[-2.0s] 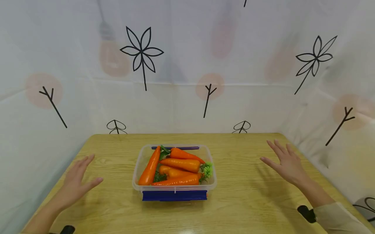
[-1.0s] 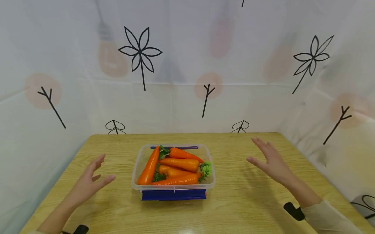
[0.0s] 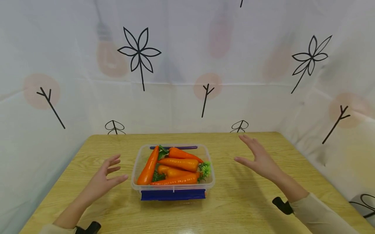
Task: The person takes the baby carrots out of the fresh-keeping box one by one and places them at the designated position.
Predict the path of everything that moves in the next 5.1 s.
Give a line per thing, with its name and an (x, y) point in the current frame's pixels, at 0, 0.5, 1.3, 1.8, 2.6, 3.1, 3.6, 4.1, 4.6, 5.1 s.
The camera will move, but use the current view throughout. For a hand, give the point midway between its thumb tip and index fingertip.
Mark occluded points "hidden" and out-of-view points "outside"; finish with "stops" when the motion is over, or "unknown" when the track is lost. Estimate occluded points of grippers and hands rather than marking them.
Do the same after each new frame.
orange carrot with feathery leaves: (181, 164) (181, 164) (181, 164) (181, 164) (181, 164) (181, 164) (181, 164) (182, 164) (180, 164) (184, 155)
left hand: (128, 165) (135, 168) (140, 170) stops
right hand: (243, 147) (237, 147) (224, 147) (213, 149) (202, 153) (197, 160) (193, 166) (190, 167) (192, 165) (196, 158)

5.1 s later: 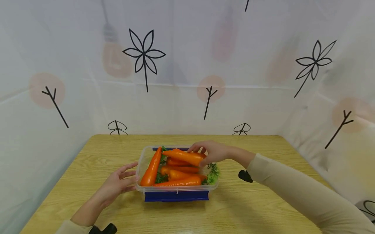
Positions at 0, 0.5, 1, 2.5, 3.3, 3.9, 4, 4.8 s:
orange carrot with feathery leaves: (187, 157) (194, 153) (204, 150) (231, 149) (228, 156) (226, 161) stops
right hand: (198, 160) (206, 157) (216, 154) (240, 152) (236, 158) (232, 162) (232, 162) (235, 158)

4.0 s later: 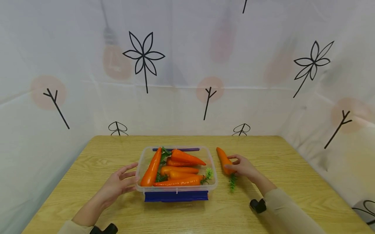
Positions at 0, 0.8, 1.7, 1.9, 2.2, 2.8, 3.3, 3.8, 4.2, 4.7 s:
right hand: (231, 163) (235, 159) (226, 147) (224, 146) (220, 144) (211, 143) (202, 142) (193, 142) (184, 145) (181, 152)

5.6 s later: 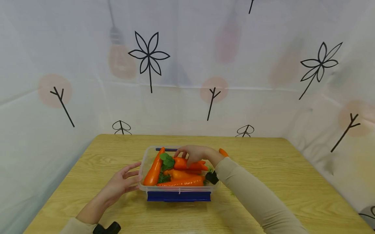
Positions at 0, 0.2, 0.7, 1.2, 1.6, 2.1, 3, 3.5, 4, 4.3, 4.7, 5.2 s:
red-orange carrot with broad leaves: (189, 164) (188, 165) (186, 159) (188, 152) (195, 149) (207, 149) (227, 159) (236, 162) (242, 163) (243, 163) (239, 163) (237, 165)
right hand: (185, 163) (184, 162) (183, 153) (187, 142) (196, 138) (210, 137) (231, 146) (241, 150) (247, 150) (247, 150) (244, 151) (241, 154)

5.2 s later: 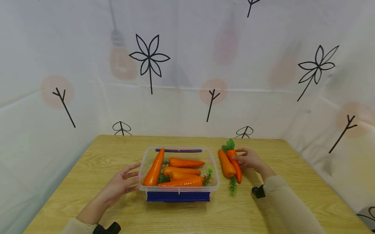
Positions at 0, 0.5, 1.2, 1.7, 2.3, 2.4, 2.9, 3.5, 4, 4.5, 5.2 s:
right hand: (240, 155) (244, 153) (244, 142) (234, 139) (218, 139) (216, 139) (202, 140) (183, 148) (172, 159) (162, 170) (158, 175)

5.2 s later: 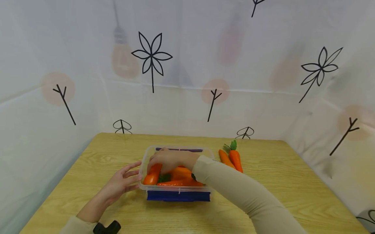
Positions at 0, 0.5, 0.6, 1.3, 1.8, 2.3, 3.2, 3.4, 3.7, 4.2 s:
orange carrot with feathery leaves: (156, 169) (156, 169) (157, 168) (165, 160) (179, 162) (184, 163) (184, 160) (185, 157) (188, 155) (195, 152)
right hand: (159, 175) (158, 175) (159, 175) (166, 166) (174, 159) (177, 163) (178, 157) (179, 153) (182, 148) (192, 143)

